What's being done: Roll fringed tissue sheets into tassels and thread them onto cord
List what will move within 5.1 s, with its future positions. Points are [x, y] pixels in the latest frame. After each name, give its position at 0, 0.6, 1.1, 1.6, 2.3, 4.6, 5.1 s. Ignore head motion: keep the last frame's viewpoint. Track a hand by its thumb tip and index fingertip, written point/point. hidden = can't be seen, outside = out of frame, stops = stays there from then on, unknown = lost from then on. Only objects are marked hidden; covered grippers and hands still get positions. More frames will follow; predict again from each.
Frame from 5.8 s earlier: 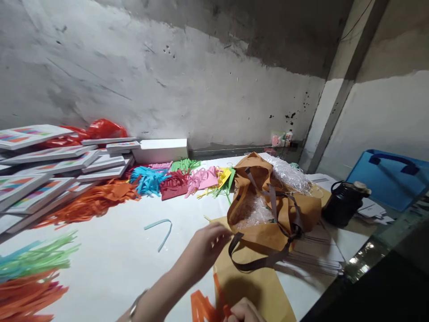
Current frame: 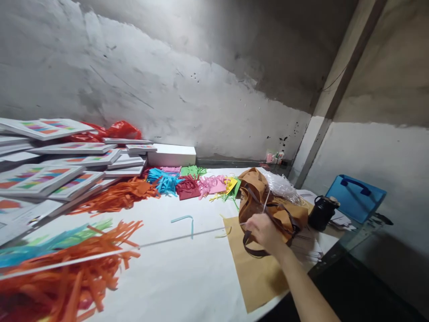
white ribbon cord: [161, 241] [71, 278] [127, 285] [167, 248] [199, 247] hidden hidden
right hand: [233, 232]/[236, 233] [256, 230]/[253, 240] [248, 246]/[250, 254] [214, 215]/[216, 219] [219, 177]/[220, 178] [253, 239]/[242, 226] [248, 236]/[241, 236]

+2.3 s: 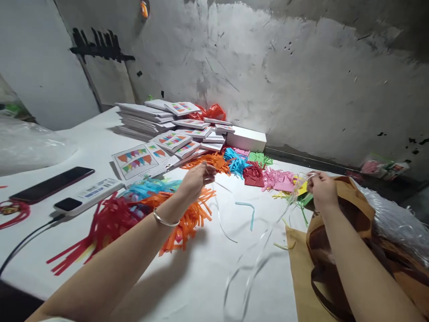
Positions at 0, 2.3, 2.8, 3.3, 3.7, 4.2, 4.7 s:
white ribbon cord: [261, 246] hidden hidden hidden [249, 218] [248, 222] [248, 223]
brown paper sheet: [305, 282] outside outside outside [318, 311] stops
right hand: [297, 173]/[297, 175] [332, 278]/[313, 246] [322, 267]/[308, 257] [317, 268]/[308, 267] [236, 300]/[228, 303] [237, 306]/[232, 306] [236, 319]/[230, 312]

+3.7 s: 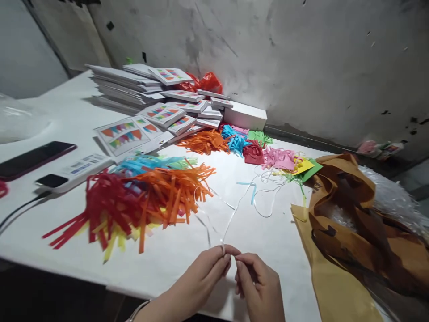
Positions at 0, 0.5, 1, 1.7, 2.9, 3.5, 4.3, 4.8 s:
thin metal needle: hidden hidden hidden hidden [232, 271] [231, 259] hidden hidden
left hand: [231, 252]/[239, 259] [232, 260]/[241, 262] [240, 270]/[250, 263] [229, 300]/[235, 300] [234, 259]/[228, 272] [221, 234]/[217, 248] [232, 251]/[230, 263] [233, 255]/[226, 269]
right hand: [241, 263]/[233, 265] [242, 267]/[237, 267] [242, 277]/[236, 272] [236, 275]/[229, 268] [236, 276]/[236, 281] [239, 262]/[237, 271] [234, 266]/[228, 273] [237, 272]/[229, 272]

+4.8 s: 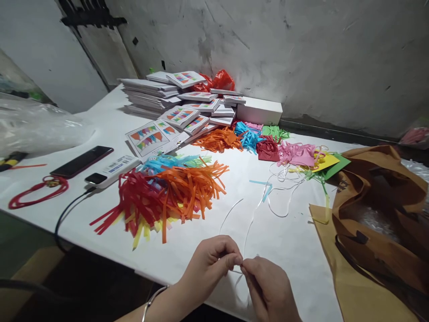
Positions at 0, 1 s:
white ribbon cord: [267, 195] [275, 205]
left hand: [244, 255]/[237, 268] [208, 232]/[211, 241]
right hand: [248, 272]/[240, 272] [220, 261]/[216, 231]

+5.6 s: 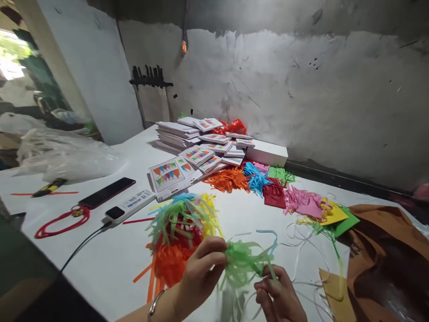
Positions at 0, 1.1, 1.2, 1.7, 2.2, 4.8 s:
white ribbon cord: [305, 250] [288, 258] [288, 256] [285, 259] [286, 258] hidden
green tassel: [240, 267] outside outside [217, 319] outside outside
thin metal needle: hidden hidden hidden [258, 281] [244, 285] hidden
left hand: [227, 258]/[231, 263] [243, 302]/[249, 303] [243, 294]/[245, 298] [235, 280]/[235, 287] [235, 281]/[236, 281] [218, 155]/[219, 155]
right hand: [262, 287]/[255, 290] [247, 299]/[240, 304] [255, 295]/[249, 298] [265, 296]/[260, 288] [252, 301]/[244, 297] unknown

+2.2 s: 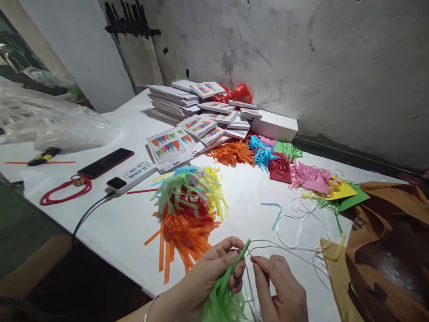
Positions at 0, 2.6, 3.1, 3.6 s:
green tassel: [225, 295] [257, 301] stops
yellow tassel: hidden [213, 136] [237, 299] [238, 293]
left hand: [241, 252]/[242, 250] [220, 120]/[222, 121] [252, 250]/[250, 248] [256, 257]/[246, 260]

